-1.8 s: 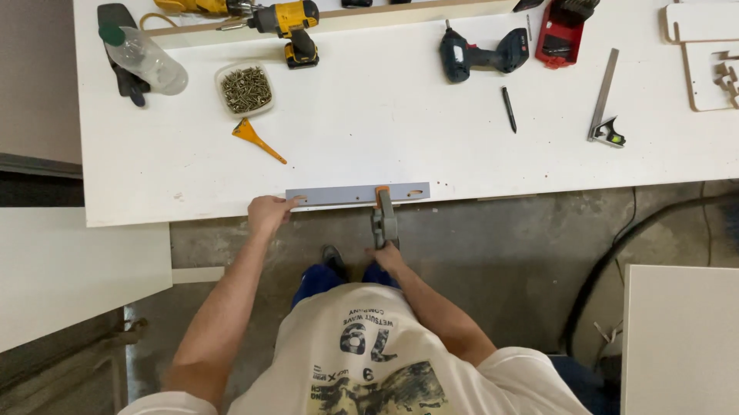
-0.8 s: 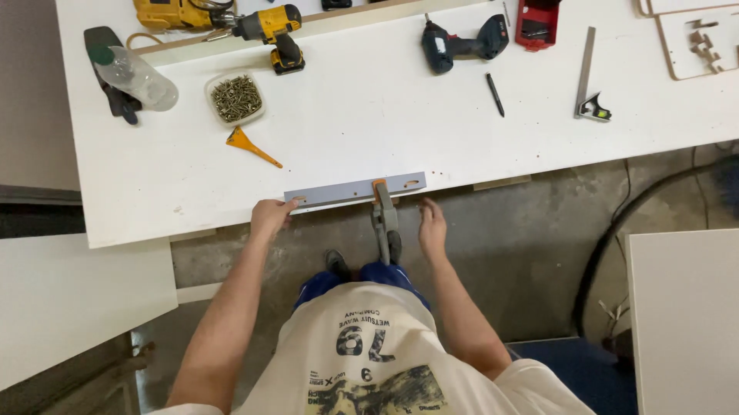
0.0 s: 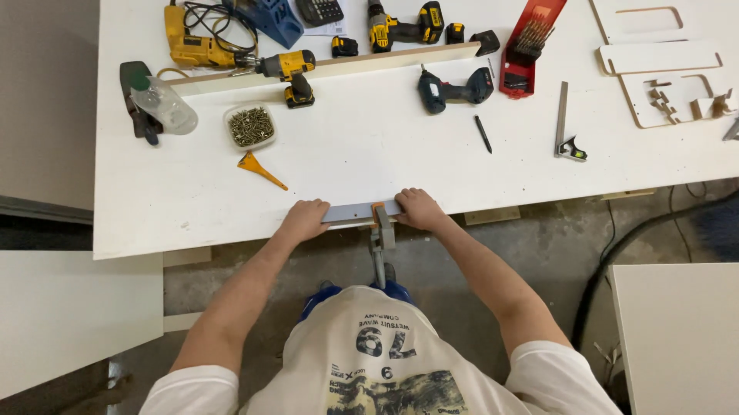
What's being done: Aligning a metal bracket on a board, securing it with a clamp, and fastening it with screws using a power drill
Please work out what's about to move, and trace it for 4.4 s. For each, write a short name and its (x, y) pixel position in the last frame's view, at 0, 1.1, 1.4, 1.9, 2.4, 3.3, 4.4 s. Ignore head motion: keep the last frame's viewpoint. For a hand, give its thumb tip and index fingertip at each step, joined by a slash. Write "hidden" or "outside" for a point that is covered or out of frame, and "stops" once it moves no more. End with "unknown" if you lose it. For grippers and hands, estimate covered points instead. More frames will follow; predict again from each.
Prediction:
yellow and black impact driver: (291, 67) (291, 67) (291, 67) (291, 67) (303, 64) (345, 293) (410, 203)
small metal screw: hidden hidden hidden hidden hidden (301, 224) (397, 194)
left hand: (328, 226)/(327, 209) (367, 223)/(367, 207) (312, 225)/(319, 209) (248, 136)/(247, 134) (255, 123)/(256, 125) (297, 223)/(302, 218) (393, 204)/(402, 199)
right hand: (396, 218)/(398, 201) (404, 216)/(387, 200) (420, 213)/(398, 197) (344, 105)/(348, 83) (290, 82)/(304, 74) (318, 288)/(320, 300) (394, 219)/(408, 231)

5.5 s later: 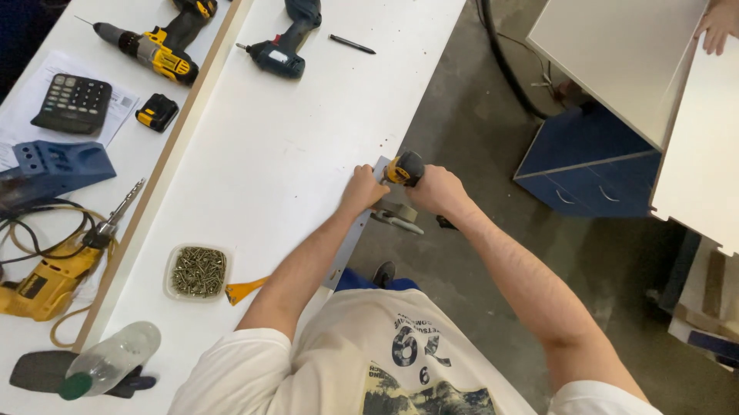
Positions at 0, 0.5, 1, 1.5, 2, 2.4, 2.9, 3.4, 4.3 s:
yellow and black impact driver: (405, 169) (404, 172) (404, 172) (404, 172) (403, 171) (432, 168) (493, 246) (444, 290) (401, 343)
left hand: (387, 193)/(371, 176) (395, 190)/(371, 181) (394, 190)/(376, 181) (387, 183)/(375, 183) (391, 186)/(374, 181) (385, 185)/(367, 176) (395, 177)/(365, 172) (208, 287)/(204, 283) (198, 259)/(191, 255)
right hand: (409, 192)/(417, 192) (406, 192)/(415, 192) (409, 190)/(415, 194) (408, 189)/(414, 191) (413, 190)/(416, 192) (433, 191)/(440, 188) (478, 257)/(478, 243) (437, 309)/(433, 296) (388, 355)/(391, 339)

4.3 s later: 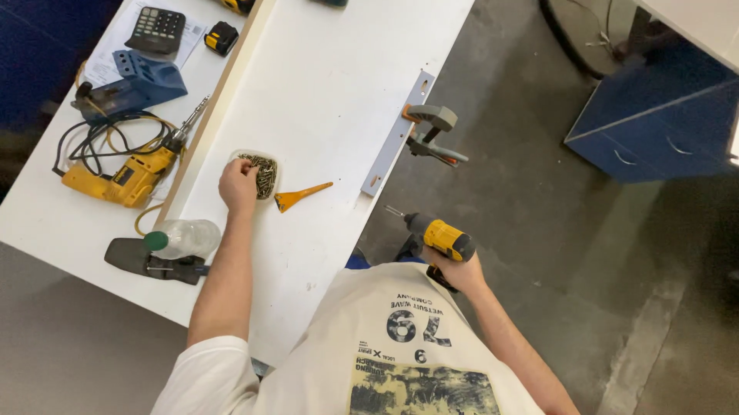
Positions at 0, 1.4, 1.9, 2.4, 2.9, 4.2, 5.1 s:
yellow and black impact driver: (442, 237) (405, 169) (394, 165) (393, 167) (395, 165) (396, 167) (430, 171)
small metal screw: (254, 168) (384, 173) (380, 179) hidden hidden hidden (379, 174)
left hand: (254, 168)/(248, 164) (377, 170)/(385, 173) (379, 194)/(365, 168) (380, 190)/(370, 181) stops
right hand: (430, 251)/(433, 239) (406, 191)/(419, 186) (397, 186)/(410, 189) (397, 185)/(410, 189) (397, 185)/(409, 185) (398, 182)/(411, 183) (423, 191)/(432, 191)

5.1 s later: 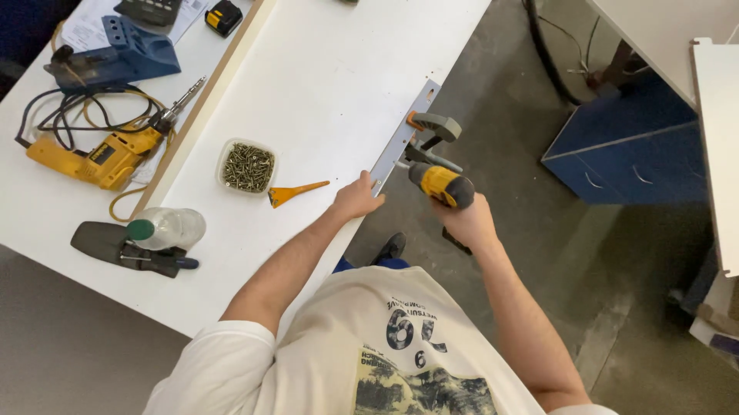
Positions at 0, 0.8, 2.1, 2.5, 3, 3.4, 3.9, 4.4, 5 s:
yellow and black impact driver: (441, 184) (462, 248) (476, 217) (470, 169) (436, 124) stops
small metal screw: hidden hidden (415, 177) (418, 153) (407, 140) hidden hidden hidden hidden
left hand: (383, 199)/(368, 187) (256, 163)/(253, 161) (409, 173)/(407, 170) (416, 151)/(417, 151) (400, 152)/(407, 140) (404, 156)/(396, 141) stops
right hand: (434, 204)/(440, 204) (446, 262)/(450, 252) (470, 224)/(471, 227) (467, 183)/(477, 181) (435, 138)/(451, 144) (434, 140)/(446, 147) (436, 141)/(446, 149) (436, 138)/(444, 142) (436, 137)/(445, 142)

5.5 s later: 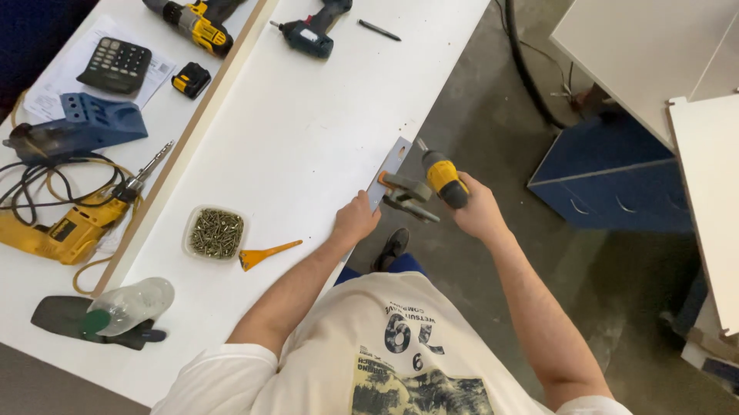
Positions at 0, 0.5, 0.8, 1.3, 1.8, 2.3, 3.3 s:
gray bar clamp with orange pads: (406, 191) (406, 191) (406, 191) (409, 199) (400, 201) (405, 198) (434, 203)
yellow and black impact driver: (445, 179) (404, 91) (388, 84) stops
left hand: (377, 210)/(365, 204) (393, 203)/(374, 204) (389, 206)/(371, 202) (386, 208)/(368, 200) (387, 205)/(369, 202) (390, 204)/(374, 204) (393, 205)/(379, 204)
right hand: (447, 204)/(448, 177) (426, 94)/(409, 70) (409, 79)/(391, 62) (425, 205)/(414, 206) (417, 232)/(405, 219) (413, 222)/(411, 214) (439, 231)/(443, 226)

